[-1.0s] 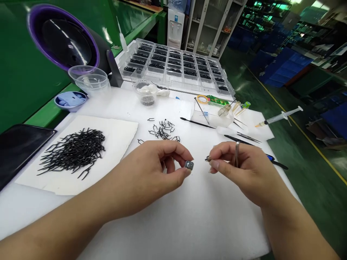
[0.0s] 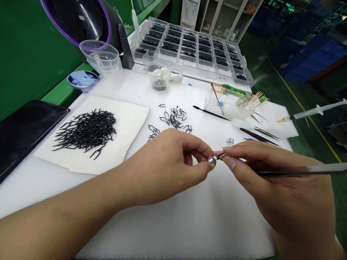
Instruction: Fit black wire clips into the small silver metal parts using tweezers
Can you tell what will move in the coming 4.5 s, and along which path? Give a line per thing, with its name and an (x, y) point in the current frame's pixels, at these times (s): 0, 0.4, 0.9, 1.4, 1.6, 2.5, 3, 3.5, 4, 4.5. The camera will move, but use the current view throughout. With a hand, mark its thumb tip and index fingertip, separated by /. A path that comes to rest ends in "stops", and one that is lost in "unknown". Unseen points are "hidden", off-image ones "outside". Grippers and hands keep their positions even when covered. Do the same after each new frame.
small silver metal part: (212, 160) (211, 160) (211, 160) (211, 159) (210, 159) (204, 160) (204, 160) (208, 161) stops
black forked wire clip: (220, 156) (217, 158) (217, 158) (217, 157) (216, 158) (211, 161) (210, 161) (215, 163) stops
steel tweezers: (301, 170) (288, 173) (285, 173) (284, 174) (282, 176) (269, 194) (270, 196) (267, 208) (271, 209) (268, 206)
left hand: (216, 165)/(214, 168) (214, 163)/(214, 169) (213, 161)/(214, 167) (212, 162)/(214, 166) (211, 161)/(214, 167) (197, 163)/(204, 173) (199, 162)/(212, 165) (199, 163)/(210, 172) (200, 162)/(217, 166) (201, 162)/(209, 174)
right hand: (226, 161)/(224, 152) (225, 161)/(221, 154) (225, 161)/(219, 152) (225, 160)/(218, 151) (225, 161)/(216, 154) (218, 168)/(210, 165) (215, 168)/(208, 166) (220, 174)/(213, 170) (221, 175)/(216, 172) (222, 174)/(217, 169)

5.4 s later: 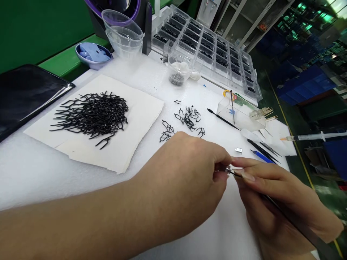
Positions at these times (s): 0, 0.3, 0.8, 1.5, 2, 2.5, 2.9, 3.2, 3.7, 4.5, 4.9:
small silver metal part: (228, 170) (229, 170) (217, 163) (212, 177) (212, 177) (212, 177) (212, 177) (212, 177) (212, 177) (212, 177) (204, 178)
black forked wire clip: (235, 173) (236, 173) (257, 173) (247, 156) (248, 163) (240, 163) (236, 163) (237, 164) (244, 168) (231, 162) (209, 134)
steel tweezers: (298, 225) (298, 223) (322, 200) (306, 167) (312, 173) (306, 178) (290, 177) (293, 179) (319, 188) (310, 184) (211, 193)
left hand: (221, 172)/(228, 180) (222, 171)/(229, 179) (212, 166)/(218, 170) (241, 159)/(234, 168) (243, 167)/(236, 172) (233, 169)/(226, 173) (231, 168)/(219, 171) (230, 167)/(219, 171) (232, 174)/(234, 175) (230, 164)/(231, 167) (205, 137)/(203, 138)
right hand: (236, 184)/(241, 180) (237, 183)/(244, 180) (256, 174)/(273, 171) (252, 160)/(259, 161) (256, 168)/(270, 178) (250, 173)/(259, 177) (240, 171)/(246, 183) (241, 172)/(246, 185) (248, 179)/(259, 185) (251, 174)/(257, 182) (211, 184)/(203, 185)

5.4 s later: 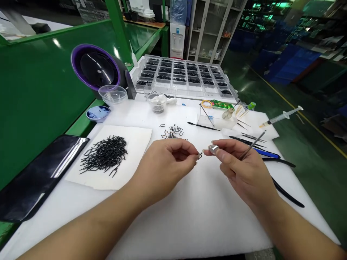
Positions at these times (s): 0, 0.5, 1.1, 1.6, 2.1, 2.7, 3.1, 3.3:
small silver metal part: (213, 149) (214, 147) (214, 147) (217, 151) (211, 155) (209, 155) (208, 156) (206, 156)
black forked wire clip: (200, 155) (194, 156) (192, 152) (203, 158) stops
steel tweezers: (250, 147) (239, 149) (240, 150) (254, 150) (248, 153) stops
left hand: (201, 157)/(199, 159) (195, 158)/(191, 161) (195, 156)/(187, 157) (204, 158)/(203, 160) (203, 161)/(200, 162) (200, 160)/(196, 161) (199, 161)/(197, 164) (198, 163)/(195, 164)
right hand: (214, 151)/(212, 145) (217, 146)/(214, 143) (215, 146)/(214, 143) (217, 153)/(218, 146) (211, 159)/(213, 151) (209, 159)/(211, 152) (208, 162)/(211, 153) (207, 162)/(211, 152)

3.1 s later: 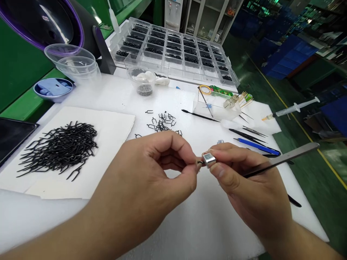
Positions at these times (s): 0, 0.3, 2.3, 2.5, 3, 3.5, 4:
black forked wire clip: (200, 162) (198, 161) hidden hidden hidden (54, 136) hidden
steel tweezers: (278, 161) (273, 159) (220, 146) (219, 146) (218, 147) (233, 123) (218, 138)
right hand: (209, 167)/(216, 156) (207, 166)/(216, 154) (211, 154)/(209, 156) (211, 155)/(209, 156) (209, 156)/(208, 156) (236, 130)/(219, 134) (212, 142)/(214, 135)

